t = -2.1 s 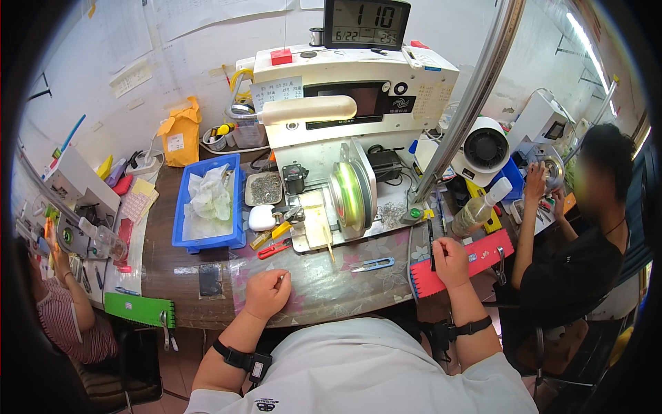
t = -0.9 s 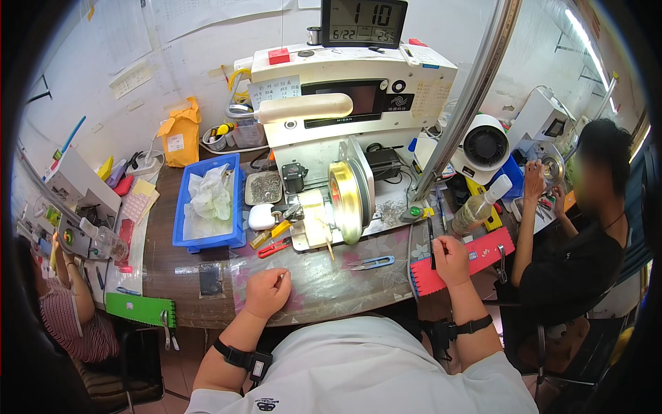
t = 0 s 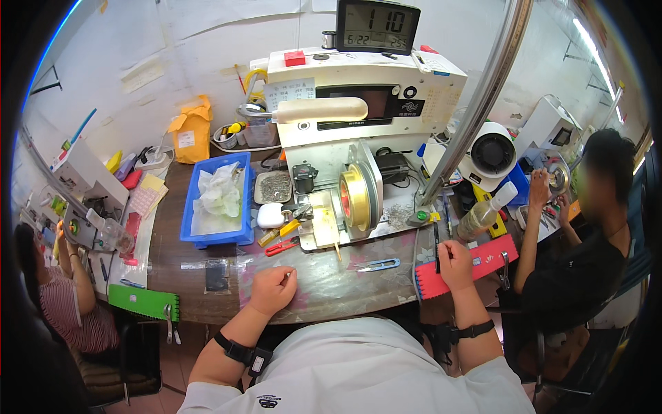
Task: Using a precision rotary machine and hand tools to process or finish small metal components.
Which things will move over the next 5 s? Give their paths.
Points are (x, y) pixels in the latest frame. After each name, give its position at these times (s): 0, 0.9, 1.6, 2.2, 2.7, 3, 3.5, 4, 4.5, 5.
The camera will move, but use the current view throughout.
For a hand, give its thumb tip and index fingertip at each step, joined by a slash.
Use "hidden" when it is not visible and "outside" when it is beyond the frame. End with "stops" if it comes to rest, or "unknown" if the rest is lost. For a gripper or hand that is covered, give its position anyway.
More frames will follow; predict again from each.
blue thread snips: (380, 266) (380, 266) (375, 272) hidden hidden hidden (352, 262) (339, 258) (333, 249) (331, 243)
left hand: (294, 274)/(293, 275) (291, 222)/(294, 209) (291, 226)/(291, 226) (291, 222)/(290, 223) (291, 221)/(291, 220) (291, 222)/(289, 221) (296, 201)/(296, 199) (300, 198)/(303, 199) (307, 192)/(311, 192) (307, 203)/(309, 200)
right hand: (441, 246)/(443, 247) (391, 276)/(393, 265) (381, 275)/(384, 267) (392, 274)/(390, 266) (405, 259)/(393, 250) (397, 266)/(383, 257) (358, 269)/(343, 261) (336, 244)/(320, 252) (333, 226)/(318, 241) (331, 222)/(317, 235)

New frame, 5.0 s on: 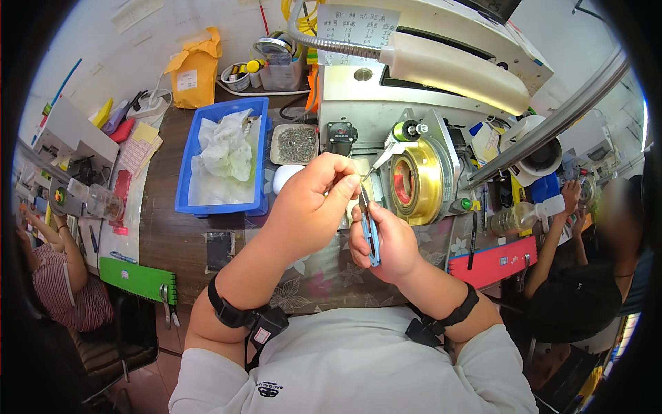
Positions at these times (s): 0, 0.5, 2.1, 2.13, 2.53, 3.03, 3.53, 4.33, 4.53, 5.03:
blue thread snips: (370, 230) (368, 274) hidden hidden hidden hidden hidden (412, 246) stops
small white glue bottle: (549, 207) (549, 207) hidden hidden hidden hidden hidden (549, 205) (591, 220) (500, 265)
small metal hook with thin line: (363, 178) (360, 183) hidden hidden hidden hidden hidden hidden hidden (401, 229)
left hand: (352, 181)/(354, 177) (351, 199)/(351, 197) (331, 198)/(328, 187) (329, 197)/(326, 186) (364, 176)/(361, 173) (401, 233)/(391, 232) (412, 223)/(407, 221) (393, 233)/(393, 229) (393, 236)/(396, 231) (391, 240)/(390, 235)
right hand: (373, 203)/(353, 217) (365, 256)/(352, 270) (385, 166)/(376, 163) (385, 166)/(377, 162) (384, 166)/(371, 165) (409, 207)/(393, 207) (486, 227)/(479, 220) (540, 207)/(543, 207) (586, 212)/(588, 203) (491, 266)/(497, 242)

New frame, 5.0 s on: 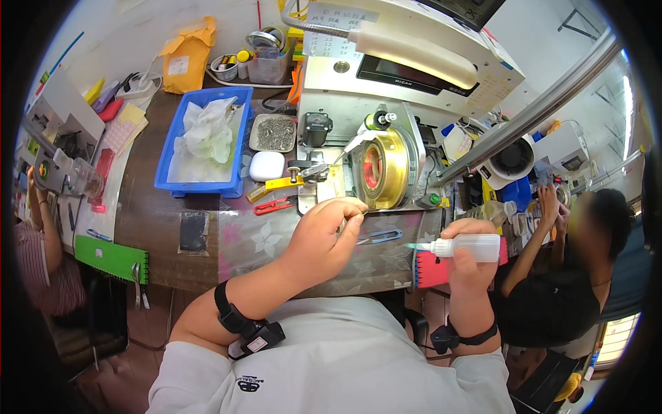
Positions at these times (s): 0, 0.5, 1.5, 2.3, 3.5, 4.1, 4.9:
small white glue bottle: (465, 247) (434, 245) (449, 255) (415, 266) (519, 204) stops
black pen-like tool: (443, 233) (443, 233) (443, 233) (443, 233) (443, 233) (443, 255) (467, 255)
small metal hook with thin line: (368, 212) (362, 217) (361, 219) (360, 219) (352, 215) (355, 215) (362, 214)
left hand: (359, 222)/(358, 218) (357, 227)/(356, 221) (354, 228)/(354, 224) (355, 229)/(355, 225) (345, 224)/(345, 221) (347, 224)/(347, 217) (344, 211)/(343, 207)
right hand: (457, 249)/(462, 227) (423, 249)/(425, 222) (447, 267)/(441, 236) (394, 278)/(412, 245) (517, 208)/(523, 208) (450, 248)/(448, 243) (451, 258)/(447, 245)

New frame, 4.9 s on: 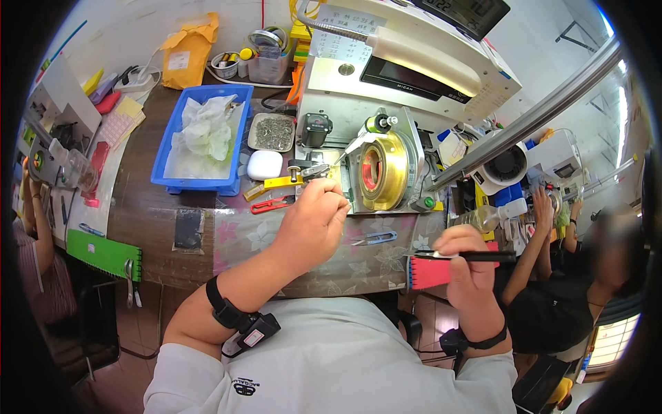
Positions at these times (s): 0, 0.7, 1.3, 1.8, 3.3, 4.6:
black pen-like tool: (465, 256) (425, 219) (418, 215) (451, 238) (436, 239) (436, 239)
left hand: (343, 212)/(343, 208) (356, 226)/(356, 219) (357, 226)/(359, 220) (358, 227)/(360, 218) (338, 167)/(340, 160) (337, 241)/(339, 236)
right hand: (449, 259)/(445, 247) (393, 224)/(398, 212) (383, 221)/(390, 209) (412, 238)/(420, 226) (389, 191)/(387, 188) (360, 252)/(362, 252)

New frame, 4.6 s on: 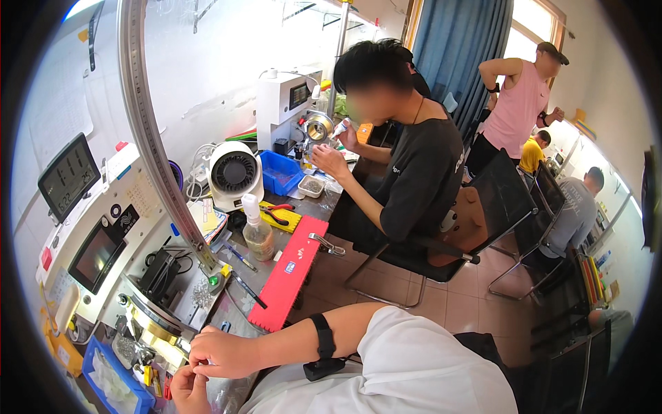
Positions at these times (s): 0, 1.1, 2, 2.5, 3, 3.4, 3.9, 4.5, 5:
left hand: (198, 373)/(199, 368) (215, 385)/(213, 381) (227, 384)/(225, 382) (229, 389)/(229, 386) (235, 387)/(236, 383) (233, 390)/(235, 386) (214, 378)/(215, 376) (226, 375)/(223, 374) (204, 377)/(204, 376)
right hand: (202, 371)/(204, 369) (203, 279)/(209, 271) (252, 375)/(252, 372) (245, 261)/(240, 245) outside/(153, 2) outside (217, 366)/(216, 360) (239, 374)/(239, 369) (255, 362)/(255, 357)

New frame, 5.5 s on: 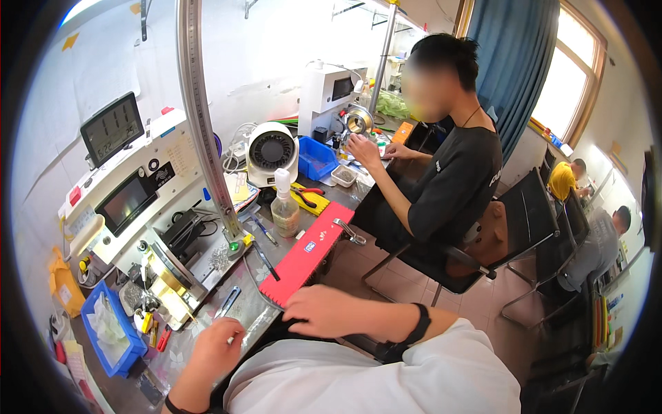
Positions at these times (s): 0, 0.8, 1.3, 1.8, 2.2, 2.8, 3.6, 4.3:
left hand: (239, 335)/(239, 332) (263, 353)/(262, 351) (274, 354)/(272, 346) (276, 355)/(273, 347) (277, 353)/(276, 345) (233, 367)/(232, 364) outside (217, 360)/(215, 350)
right hand: (296, 327)/(295, 321) (275, 352)/(270, 351) (295, 339)/(289, 337) (338, 249)/(336, 244) (338, 251)/(336, 246) (330, 255)/(326, 255) (234, 270)/(233, 264) (229, 268)/(234, 265)

